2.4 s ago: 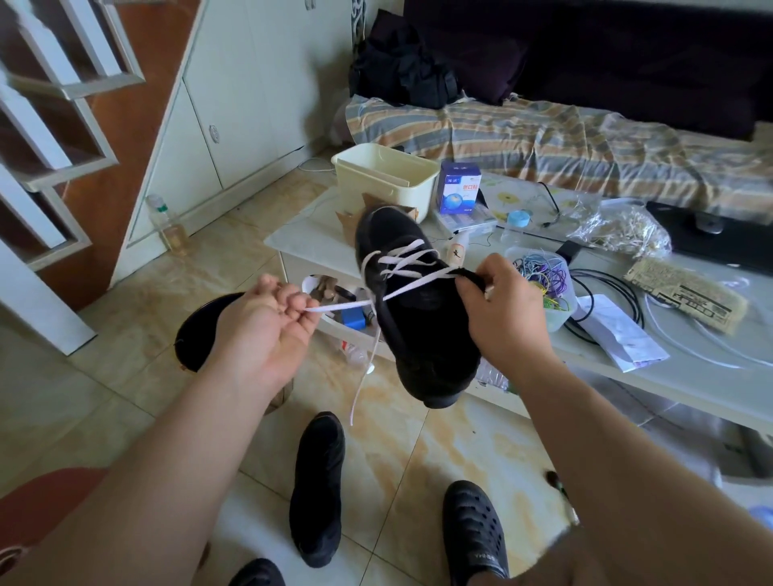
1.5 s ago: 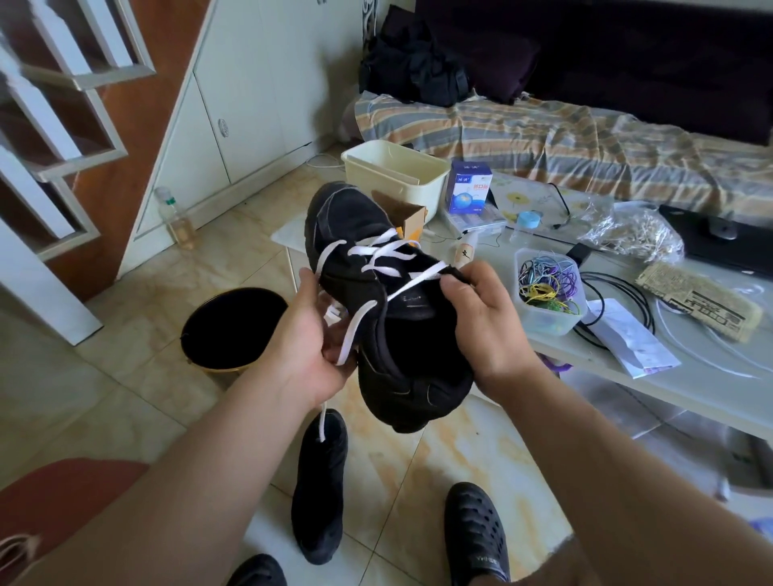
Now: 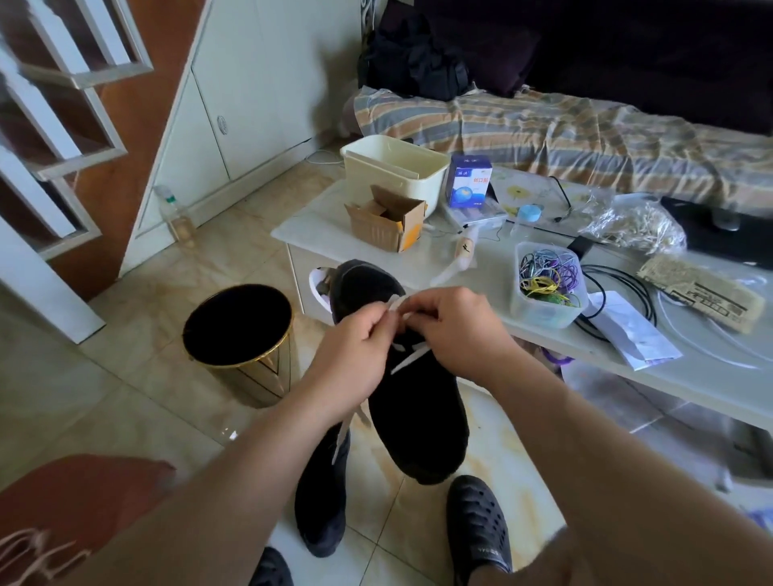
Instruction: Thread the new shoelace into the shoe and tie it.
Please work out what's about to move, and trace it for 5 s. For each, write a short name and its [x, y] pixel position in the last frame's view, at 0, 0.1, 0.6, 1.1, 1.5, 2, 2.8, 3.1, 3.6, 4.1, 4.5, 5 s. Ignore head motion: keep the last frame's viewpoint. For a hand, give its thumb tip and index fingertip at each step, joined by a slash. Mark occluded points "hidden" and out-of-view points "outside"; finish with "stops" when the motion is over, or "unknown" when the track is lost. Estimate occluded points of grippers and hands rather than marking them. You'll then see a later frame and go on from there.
black sneaker: [405, 375] [406, 380] [414, 384] [426, 415] [420, 411] [417, 396] [412, 390] [410, 359] [426, 378] [409, 353] [407, 355] [403, 345]
white shoelace: [396, 309] [396, 311] [384, 344] [378, 388] [381, 351] [387, 355] [385, 347] [406, 325] [408, 325] [417, 310] [412, 323] [416, 316]
left hand: [392, 308]/[395, 340] [391, 311]/[386, 339] [377, 304]/[393, 310] [399, 332]/[386, 327] [348, 298]/[348, 269] [354, 340]/[371, 282] [294, 243]/[293, 240] [399, 316]/[404, 314] [388, 310]/[393, 306] [397, 289]/[404, 292] [399, 289]/[396, 300] [410, 282]/[404, 279]
right hand: [413, 318]/[398, 320] [403, 316]/[399, 316] [401, 326]/[391, 314] [392, 363]/[375, 361] [396, 345]/[385, 345] [419, 332]/[403, 330] [421, 346]/[419, 339] [423, 311]/[414, 310] [408, 307]/[423, 319] [421, 309]/[413, 307] [418, 307]/[417, 311] [427, 265]/[418, 296]

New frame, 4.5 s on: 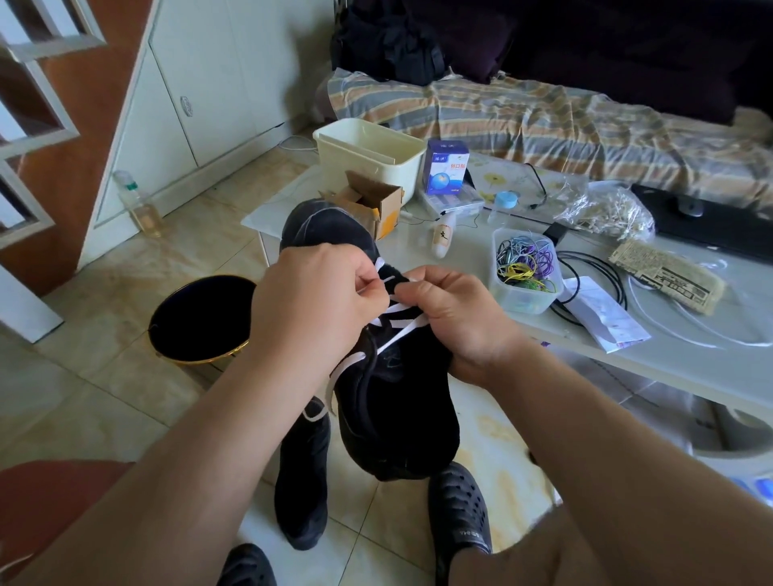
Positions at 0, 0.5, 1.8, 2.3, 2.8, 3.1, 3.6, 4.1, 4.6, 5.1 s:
black sneaker: [384, 344] [379, 334] [340, 322] [285, 287] [368, 308] [364, 309] [330, 308] [368, 316] [399, 317] [402, 311]
white shoelace: [389, 312] [393, 304] [348, 297] [294, 255] [373, 273] [370, 274] [338, 274] [378, 287] [386, 268] [392, 272]
left hand: [374, 277]/[372, 288] [386, 269]/[379, 266] [301, 284]/[295, 290] [240, 265]/[236, 270] [324, 274]/[317, 285] [319, 268]/[312, 280] [292, 275]/[290, 270] [330, 280]/[338, 266] [359, 255]/[376, 260] [372, 262]/[389, 252]
right hand: [395, 295]/[394, 299] [404, 251]/[395, 283] [452, 251]/[459, 262] [456, 275]/[457, 299] [410, 270]/[421, 277] [417, 278]/[422, 296] [461, 259]/[472, 250] [417, 263]/[398, 236] [402, 260]/[401, 262] [401, 252]/[400, 252]

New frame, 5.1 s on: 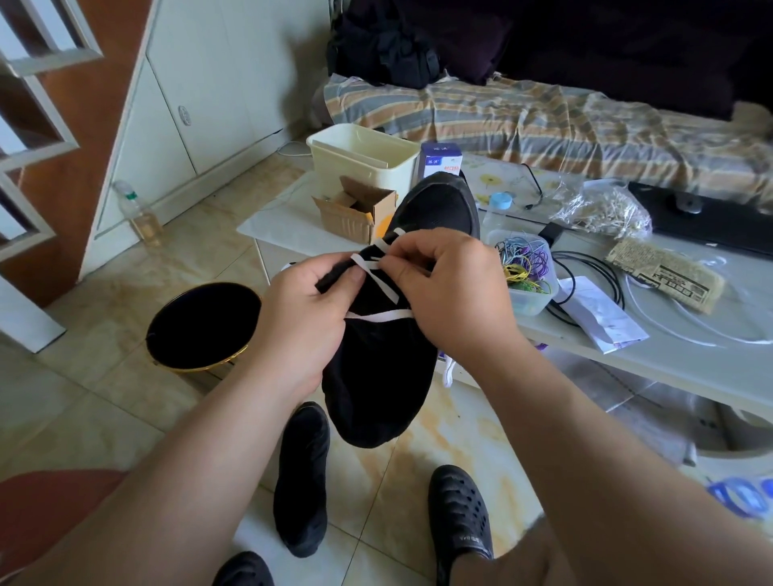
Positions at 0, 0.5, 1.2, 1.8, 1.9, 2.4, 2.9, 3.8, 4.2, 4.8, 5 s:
black sneaker: [389, 317] [386, 330] [400, 338] [375, 305] [373, 296] [384, 269] [400, 303] [394, 329] [410, 313] [388, 351] [387, 353]
white shoelace: [378, 278] [375, 276] [382, 283] [369, 260] [373, 256] [383, 232] [373, 262] [368, 290] [390, 286] [368, 313] [363, 320]
left hand: [358, 268]/[375, 258] [376, 272]/[375, 268] [376, 317]/[399, 250] [335, 312]/[303, 241] [337, 310]/[300, 237] [363, 261]/[359, 232] [238, 259]/[251, 259] [312, 246]/[321, 275] [336, 311]/[324, 342] [359, 257]/[373, 243] [345, 237]/[375, 254]
right hand: [386, 258]/[386, 258] [383, 261]/[384, 262] [396, 275]/[397, 266] [392, 294]/[420, 302] [399, 291]/[416, 302] [437, 246]/[427, 271] [442, 257]/[439, 266] [424, 277]/[426, 294] [448, 265]/[446, 276] [402, 291]/[395, 304] [400, 294]/[395, 305]

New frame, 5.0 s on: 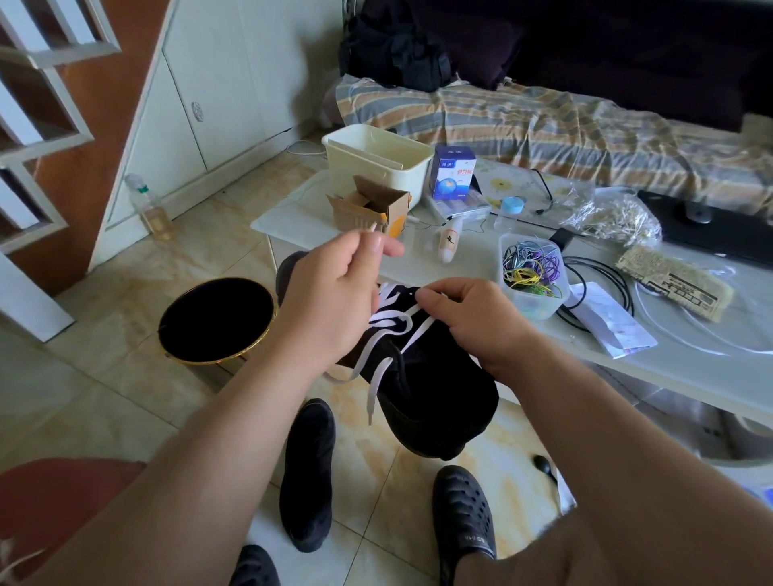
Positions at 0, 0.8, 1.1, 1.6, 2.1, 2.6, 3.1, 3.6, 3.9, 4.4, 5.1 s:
black sneaker: [405, 350] [406, 344] [405, 345] [399, 351] [386, 330] [396, 309] [403, 297] [367, 325] [365, 323] [347, 321] [360, 305]
white shoelace: [386, 317] [401, 311] [411, 307] [404, 315] [398, 311] [394, 271] [401, 258] [386, 284] [383, 283] [367, 284] [373, 265]
left hand: [372, 235]/[400, 252] [400, 283]/[390, 284] [399, 293]/[391, 283] [401, 287]/[397, 261] [405, 278]/[394, 273] [400, 305]/[383, 240] [378, 281]/[354, 289] [331, 270]/[322, 282] [340, 272]/[340, 269] [322, 276]/[321, 272] [319, 262]/[325, 269]
right hand: [419, 293]/[413, 304] [426, 283]/[415, 292] [420, 280]/[417, 294] [407, 285]/[404, 300] [411, 266]/[392, 290] [426, 275]/[419, 269] [438, 263]/[431, 263] [499, 222]/[494, 235] [413, 297]/[412, 306] [459, 233]/[452, 245] [435, 275]/[439, 237]

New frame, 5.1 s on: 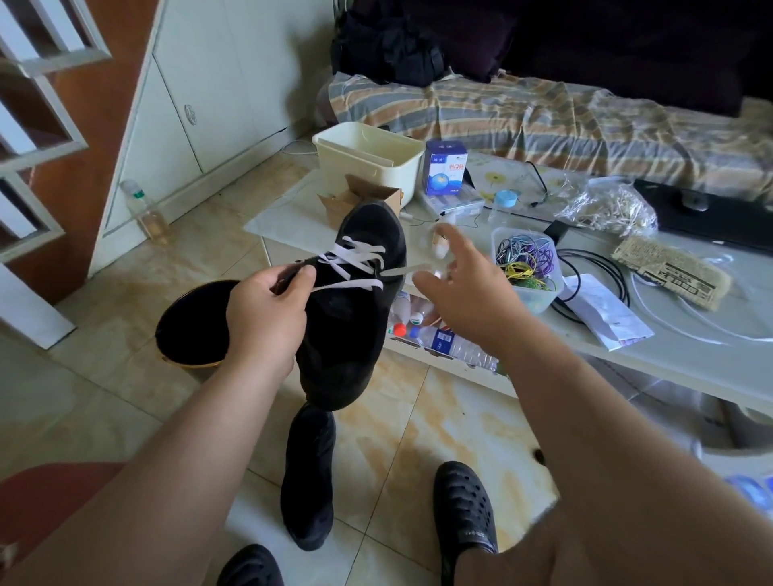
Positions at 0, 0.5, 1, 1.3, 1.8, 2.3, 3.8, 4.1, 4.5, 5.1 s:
black sneaker: [348, 304] [381, 339] [402, 325] [403, 324] [401, 321] [408, 337] [422, 289] [405, 302] [396, 360] [389, 357]
white shoelace: [360, 263] [388, 297] [393, 282] [396, 278] [401, 277] [393, 288] [400, 256] [367, 269] [360, 316] [378, 302]
left hand: [305, 262]/[312, 270] [350, 294]/[361, 286] [366, 266]/[372, 268] [366, 267]/[376, 262] [392, 268]/[390, 256] [398, 306]/[397, 264] [267, 225]/[278, 270] [198, 226]/[250, 246] [363, 243]/[372, 247] [368, 265]/[378, 260]
right hand: [422, 272]/[426, 234] [416, 267]/[400, 245] [404, 271]/[399, 261] [405, 263]/[407, 266] [408, 273]/[423, 254] [392, 285]/[406, 265] [467, 246]/[466, 248] [437, 256]/[443, 268] [415, 300]/[416, 304] [410, 307]/[405, 305]

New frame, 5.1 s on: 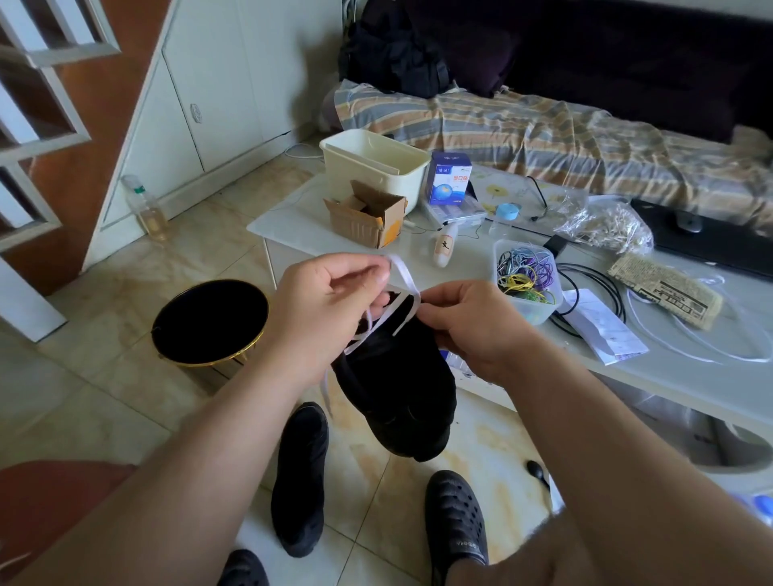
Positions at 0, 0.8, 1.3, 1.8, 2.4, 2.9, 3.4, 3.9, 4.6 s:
black sneaker: [393, 362] [389, 368] [369, 355] [365, 350] [381, 349] [385, 347] [378, 347] [387, 319] [336, 306]
white shoelace: [386, 308] [372, 337] [364, 308] [362, 297] [374, 295] [375, 298] [361, 295] [369, 279] [335, 269]
left hand: [378, 271]/[388, 266] [397, 304]/[398, 302] [387, 279]/[396, 256] [375, 297]/[388, 295] [384, 299]/[392, 294] [390, 296]/[378, 272] [391, 297]/[377, 279] [377, 326]/[337, 264] [283, 296]/[274, 311]
right hand: [415, 314]/[410, 311] [409, 313]/[402, 314] [408, 298]/[393, 295] [406, 296]/[395, 296] [402, 286]/[403, 289] [406, 286]/[405, 286] [394, 294]/[386, 289] [428, 269]/[417, 261] [498, 241]/[497, 233]

